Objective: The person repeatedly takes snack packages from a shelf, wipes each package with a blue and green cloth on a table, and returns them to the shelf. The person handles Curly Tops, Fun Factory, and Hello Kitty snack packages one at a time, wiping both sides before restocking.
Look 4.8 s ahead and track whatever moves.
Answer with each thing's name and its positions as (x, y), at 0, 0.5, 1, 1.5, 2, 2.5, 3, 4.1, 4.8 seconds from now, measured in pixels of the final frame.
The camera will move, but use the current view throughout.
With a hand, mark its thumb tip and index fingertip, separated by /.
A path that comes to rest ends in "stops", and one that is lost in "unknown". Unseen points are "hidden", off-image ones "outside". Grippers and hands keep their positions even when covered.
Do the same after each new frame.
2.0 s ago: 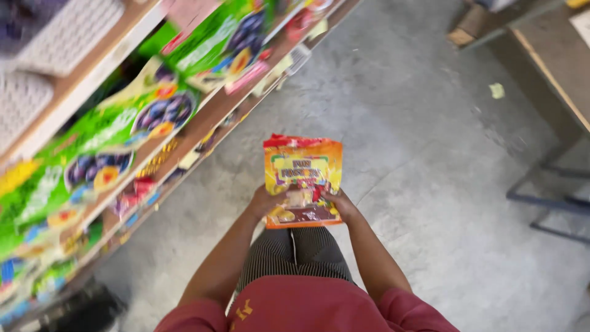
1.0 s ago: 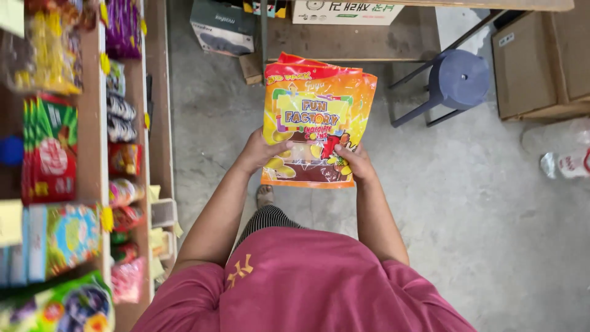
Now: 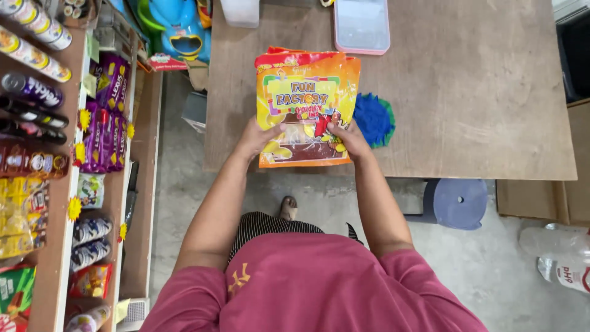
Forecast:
orange Fun Factory snack package: (304, 111) (299, 99) (303, 110) (335, 112) (374, 124) (378, 138) (379, 130) (385, 122) (416, 112)
blue and green cloth: (372, 120) (372, 120) (372, 120) (372, 120) (425, 135) (425, 134) (401, 120) (410, 121) (442, 127)
left hand: (285, 125)/(282, 112) (278, 110)/(273, 109) (278, 102)/(272, 103) (316, 104)/(319, 92) (365, 115)/(368, 107) (358, 129)/(355, 121) (356, 125)/(351, 126) (362, 117)/(359, 110) (409, 100)/(408, 102)
right hand: (328, 126)/(328, 111) (322, 107)/(322, 101) (330, 121)/(341, 111) (375, 130)/(374, 124) (417, 145)/(429, 142) (419, 145)/(432, 132) (386, 119)/(401, 99) (415, 112)/(431, 101) (453, 117)/(451, 111)

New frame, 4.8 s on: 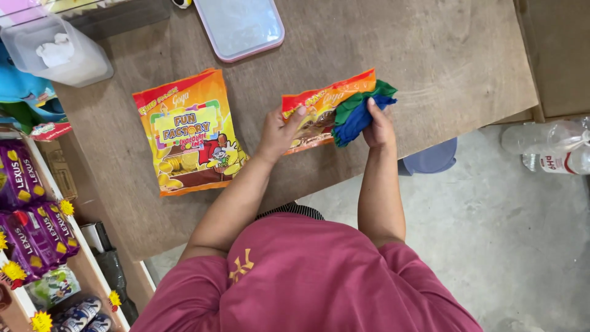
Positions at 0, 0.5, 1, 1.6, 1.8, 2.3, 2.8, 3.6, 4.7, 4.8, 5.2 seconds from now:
orange Fun Factory snack package: (323, 113) (328, 119) (322, 124) (325, 123) (323, 124) (322, 125) (323, 121) (349, 100) (306, 127) stops
blue and green cloth: (361, 113) (346, 86) (303, 120) (317, 113) (353, 96) (357, 101) (351, 114) (393, 131) (334, 103) (336, 98) (312, 95)
left hand: (303, 110)/(307, 106) (292, 143)/(294, 145) (278, 138)/(276, 141) (284, 144)/(281, 144) (283, 142)/(282, 143) (279, 139)/(278, 143) (279, 137)/(278, 139) (297, 114)/(285, 98) (285, 149)/(276, 126) (288, 150)/(275, 126) (288, 149)/(270, 127)
right hand: (370, 100)/(367, 88) (339, 70)/(345, 69) (284, 146)/(277, 121) (296, 127)/(296, 102) (331, 98)/(342, 75) (333, 109)/(341, 87) (330, 126)/(343, 102) (365, 123)/(366, 110) (309, 118)/(316, 90) (311, 107)/(317, 82) (287, 119)/(284, 92)

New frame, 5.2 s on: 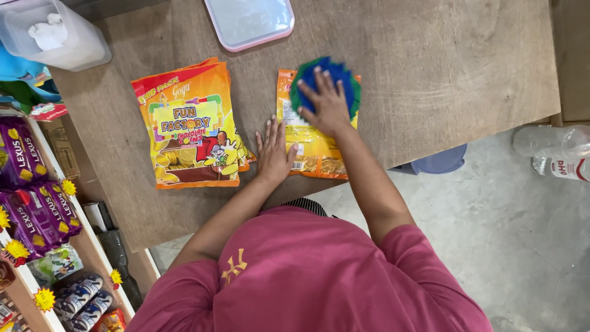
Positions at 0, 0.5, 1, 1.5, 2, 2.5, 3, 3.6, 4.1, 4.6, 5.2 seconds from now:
orange Fun Factory snack package: (188, 125) (188, 125) (188, 125) (193, 124) (212, 119) (325, 124) (320, 129) stops
blue and green cloth: (325, 90) (334, 90) (306, 74) (239, 126) (257, 133) (371, 140) (312, 143) (295, 125) (298, 130) (301, 142) (310, 140)
left hand: (296, 144)/(280, 120) (296, 146)/(278, 121) (172, 112)/(161, 97) (160, 129)/(155, 127) (190, 125)/(183, 125) (296, 132)/(290, 128) (297, 139)/(288, 120) (296, 139)/(292, 122) (290, 134)/(287, 121) (276, 130)/(284, 123) (282, 135)/(286, 125)
right hand: (298, 113)/(297, 85) (310, 106)/(313, 79) (308, 72)/(317, 55) (229, 119)/(236, 110) (252, 119)/(254, 108) (369, 126)/(370, 118) (299, 158)/(297, 128) (280, 139)/(276, 113) (284, 146)/(284, 118) (288, 160)/(292, 127) (291, 172)/(298, 137)

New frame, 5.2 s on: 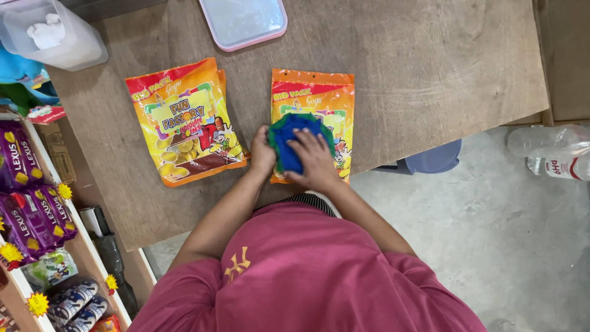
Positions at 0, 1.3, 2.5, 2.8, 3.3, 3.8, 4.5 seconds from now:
orange Fun Factory snack package: (312, 122) (312, 122) (312, 122) (312, 122) (312, 122) (312, 122) (290, 130)
orange Fun Factory snack package: (312, 132) (303, 135) (307, 102) (339, 105) (385, 113) (379, 103) (379, 103)
blue and green cloth: (301, 144) (304, 103) (365, 108) (372, 127) (431, 114) (400, 98) (288, 113)
left hand: (274, 140)/(278, 131) (269, 133)/(274, 136) (296, 107)/(300, 112) (313, 100)/(318, 100) (351, 112)/(349, 108) (290, 118)/(279, 100) (258, 131)/(259, 132)
right hand: (283, 175)/(289, 141) (290, 119)/(294, 91) (373, 119)/(360, 106) (374, 121)/(362, 114) (413, 114)/(415, 111) (391, 107)/(404, 96) (279, 137)/(275, 106)

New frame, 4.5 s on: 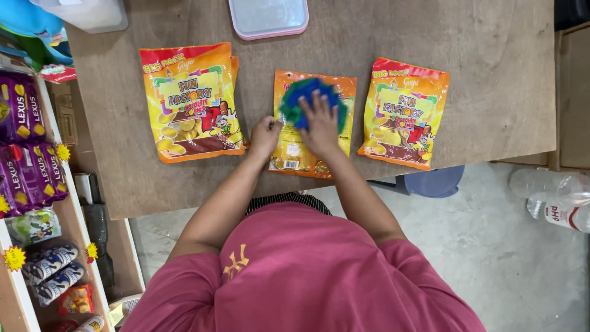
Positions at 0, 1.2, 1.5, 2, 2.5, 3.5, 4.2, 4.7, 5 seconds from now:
orange Fun Factory snack package: (313, 124) (349, 109) (331, 111) (313, 119) (312, 119) (313, 122) (369, 76) (419, 97) (408, 110)
blue and green cloth: (313, 106) (390, 109) (380, 110) (315, 122) (297, 106) (328, 104) (350, 106) stops
left hand: (280, 121)/(280, 123) (303, 110)/(295, 98) (298, 116)/(301, 113) (285, 123)/(286, 123) (281, 127)/(282, 126) (294, 111)/(296, 117) (349, 84)/(357, 84) (386, 87)/(382, 92) (376, 102)/(370, 94)
right hand: (301, 130)/(301, 97) (367, 119)/(367, 118) (360, 121)/(358, 118) (312, 149)/(312, 119) (280, 126)/(284, 98) (313, 121)/(315, 109) (366, 111)/(369, 95) (443, 128)/(452, 116) (436, 133)/(445, 124)

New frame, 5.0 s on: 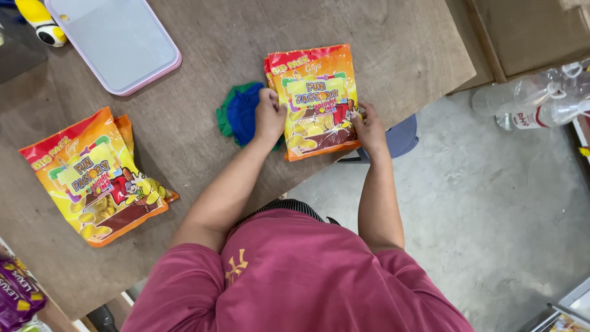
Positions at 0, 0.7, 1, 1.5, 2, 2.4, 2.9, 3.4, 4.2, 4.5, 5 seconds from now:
orange Fun Factory snack package: (94, 177) (94, 177) (110, 163) (117, 161) (147, 147) (206, 140) stops
blue and green cloth: (245, 114) (245, 114) (245, 114) (245, 114) (245, 114) (245, 114) (247, 101) (192, 146) (170, 124) (165, 114) (194, 118)
left hand: (285, 104)/(275, 98) (125, 158)/(104, 154) (61, 199)/(39, 200) (69, 190)/(66, 194) (104, 165)/(99, 172) (180, 156)/(175, 163) (167, 166)/(161, 156) (171, 167)/(174, 170) (174, 164)/(175, 168) (171, 164)/(173, 165) (170, 166)/(172, 169)
right hand: (352, 115)/(359, 102) (218, 145)/(211, 128) (170, 164)/(161, 150) (145, 166)/(145, 156) (181, 153)/(179, 150) (240, 143)/(236, 141) (250, 112)/(246, 100) (197, 175)/(172, 148) (168, 143)/(152, 117) (162, 143)/(140, 122) (191, 142)/(173, 112)

